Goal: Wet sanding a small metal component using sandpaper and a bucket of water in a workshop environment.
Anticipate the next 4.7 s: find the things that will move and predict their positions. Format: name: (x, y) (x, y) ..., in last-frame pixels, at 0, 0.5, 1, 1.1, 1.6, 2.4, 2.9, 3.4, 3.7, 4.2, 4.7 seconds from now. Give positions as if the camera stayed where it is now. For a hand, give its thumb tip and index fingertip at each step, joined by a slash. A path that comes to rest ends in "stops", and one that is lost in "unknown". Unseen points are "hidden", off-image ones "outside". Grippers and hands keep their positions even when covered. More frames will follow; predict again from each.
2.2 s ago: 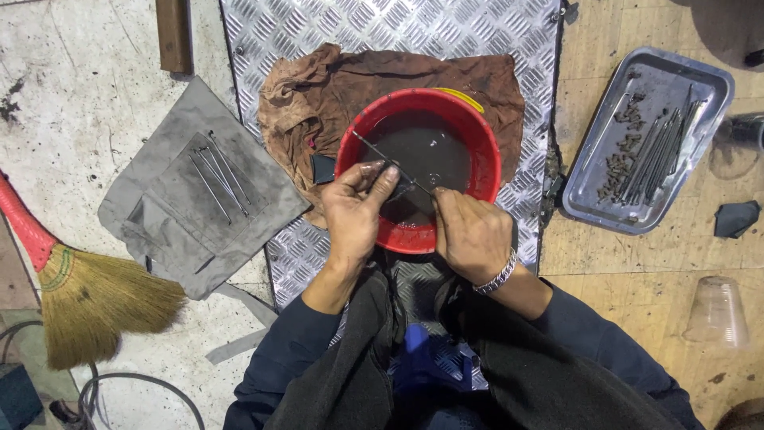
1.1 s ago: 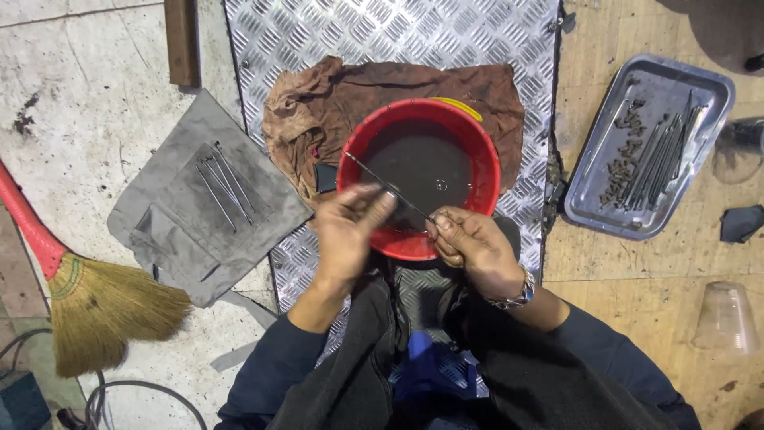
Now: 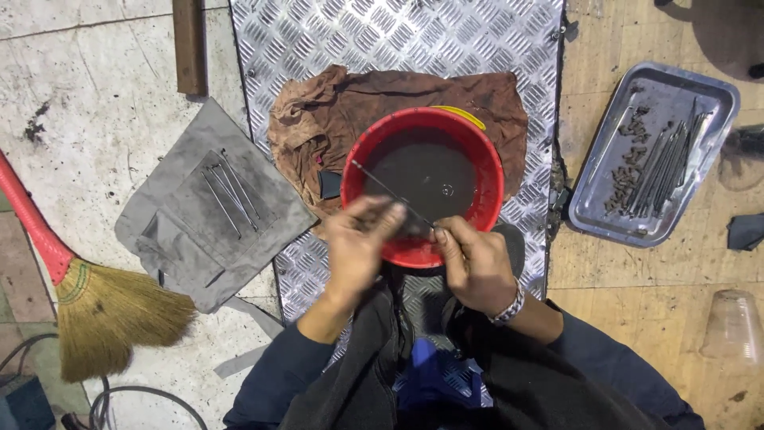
folded dark sandpaper piece: (409, 222) (410, 224) (386, 210) (410, 224) (379, 207) (369, 195) (383, 206) (383, 204) (370, 203) (382, 202) (409, 223)
left hand: (412, 209)/(405, 202) (411, 215)/(404, 213) (389, 198)/(384, 195) (409, 214)/(402, 211) (383, 192)/(377, 188) (361, 182)/(364, 182) (378, 192)/(380, 190) (374, 192)/(376, 188) (364, 189)/(363, 187) (372, 190)/(369, 185) (405, 215)/(399, 207)
right hand: (437, 230)/(429, 235) (439, 223)/(433, 223) (440, 220)/(437, 222) (436, 223)/(436, 224) (438, 226)/(436, 225) (441, 229)/(437, 228) (440, 235)/(427, 242) (447, 229)/(437, 244) (439, 234)/(425, 234) (438, 224)/(427, 226) (439, 227)/(427, 222)

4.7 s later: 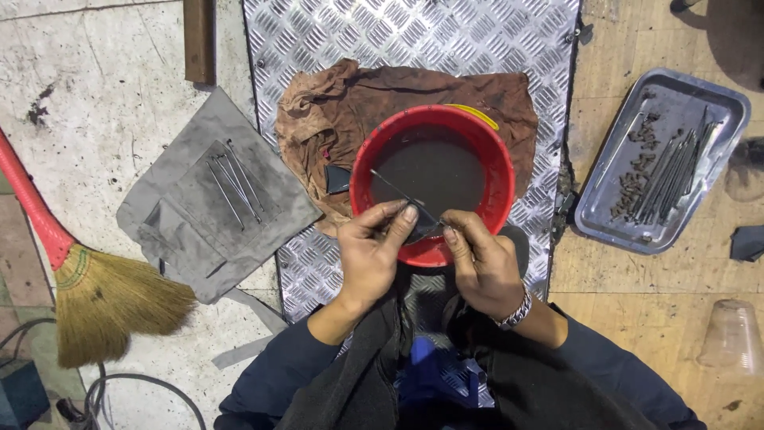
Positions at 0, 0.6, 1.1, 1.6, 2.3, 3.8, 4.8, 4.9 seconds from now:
thin metal spoke: (407, 198) (409, 201) (411, 202) (411, 208) (412, 206) (413, 209) (418, 209) (421, 205)
folded dark sandpaper piece: (420, 222) (415, 220) (418, 225) (401, 216) (403, 215) (415, 222) (407, 216) (420, 219)
left hand: (417, 214)/(411, 206) (408, 212)/(404, 206) (413, 213)/(408, 207) (394, 204)/(391, 196) (392, 202)/(392, 195) (403, 208)/(403, 203) (399, 202)/(398, 195) (411, 209)/(409, 199)
right hand: (451, 227)/(439, 222) (451, 229)/(435, 233) (459, 226)/(443, 248) (461, 229)/(453, 252) (461, 230)/(453, 250) (454, 230)/(438, 245) (458, 230)/(452, 246) (460, 226)/(455, 242)

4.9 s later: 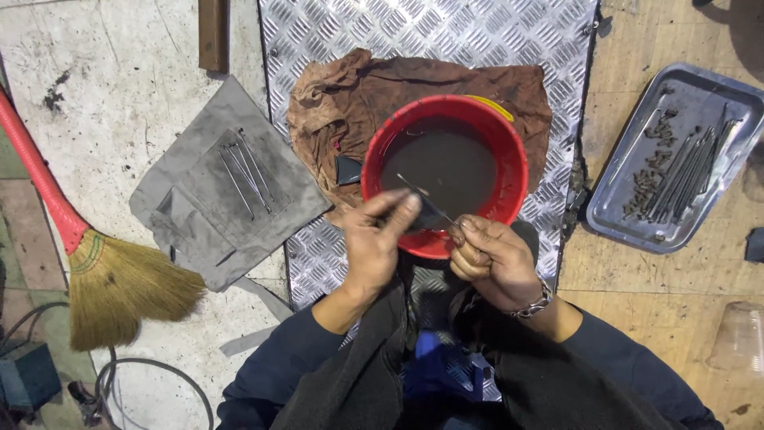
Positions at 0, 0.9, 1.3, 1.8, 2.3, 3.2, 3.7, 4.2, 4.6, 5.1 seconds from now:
folded dark sandpaper piece: (426, 214) (414, 217) (414, 214) (408, 214) (424, 224) (425, 221) (415, 212) (412, 212) (434, 230) (429, 224)
left hand: (418, 204)/(416, 194) (405, 203)/(402, 198) (407, 204)/(404, 199) (399, 204)/(397, 197) (416, 214)/(414, 206) (415, 209)/(411, 203) (407, 201)/(404, 194) (402, 200)/(400, 193) (428, 221)/(424, 211) (420, 216)/(417, 208)
right hand: (467, 222)/(461, 238) (460, 228)/(455, 224) (462, 227)/(457, 221) (457, 225)/(450, 227) (457, 229)/(444, 241) (466, 222)/(456, 240) (467, 223)/(464, 238) (465, 221)/(455, 230) (459, 223)/(457, 223) (462, 220)/(457, 220)

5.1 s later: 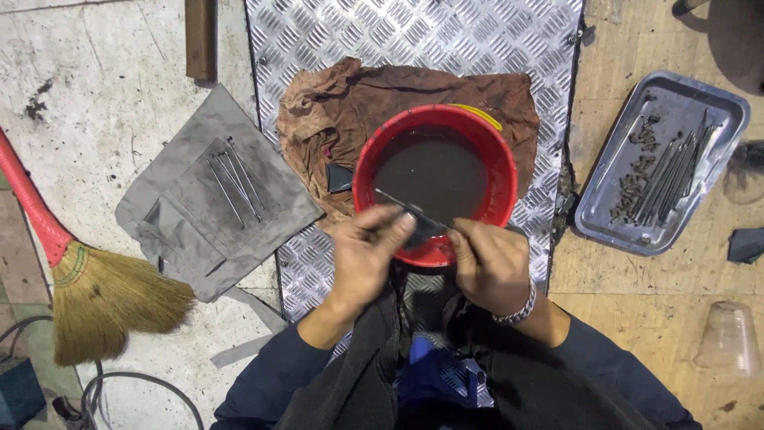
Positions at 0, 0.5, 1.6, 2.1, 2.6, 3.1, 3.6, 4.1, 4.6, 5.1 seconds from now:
folded dark sandpaper piece: (421, 229) (387, 222) (423, 236) (407, 226) (426, 234) (409, 227) (392, 221) (418, 230) (424, 236) (421, 239)
left hand: (412, 221)/(410, 213) (378, 211)/(376, 211) (415, 227)/(412, 223) (398, 218)/(393, 210) (420, 227)/(416, 220) (403, 217)/(399, 212) (381, 213)/(377, 209) (414, 221)/(407, 215) (424, 228)/(420, 223) (417, 240)/(413, 216)
right hand: (453, 225)/(449, 225) (448, 223)/(452, 224) (453, 227)/(453, 229) (458, 225)/(456, 231) (458, 224)/(455, 234) (462, 220)/(461, 223) (467, 214)/(465, 216) (456, 219)/(451, 226) (456, 224)/(452, 232) (455, 220)/(459, 225)

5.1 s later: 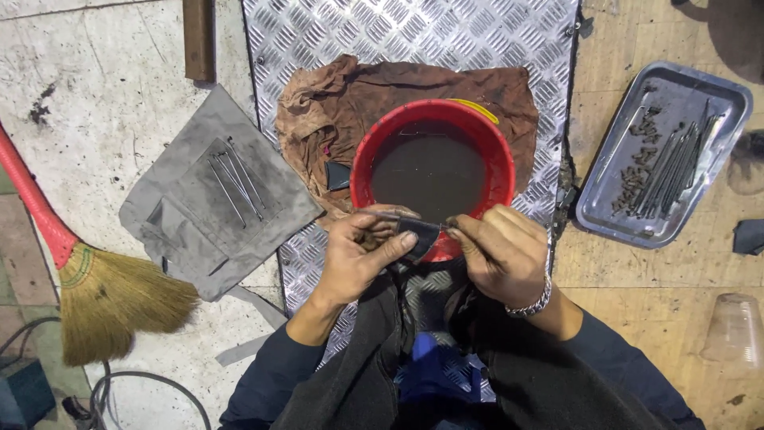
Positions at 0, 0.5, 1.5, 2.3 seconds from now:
thin metal spoke: (402, 217) (405, 216) (427, 169) (433, 190)
folded dark sandpaper piece: (419, 238) (423, 226) (424, 193) (445, 195)
left hand: (415, 239)/(411, 215) (409, 228)/(410, 215) (412, 201)/(407, 190) (405, 217)/(409, 216)
right hand: (452, 219)/(456, 224) (451, 195)/(460, 174) (430, 176)/(439, 175) (450, 181)/(454, 176)

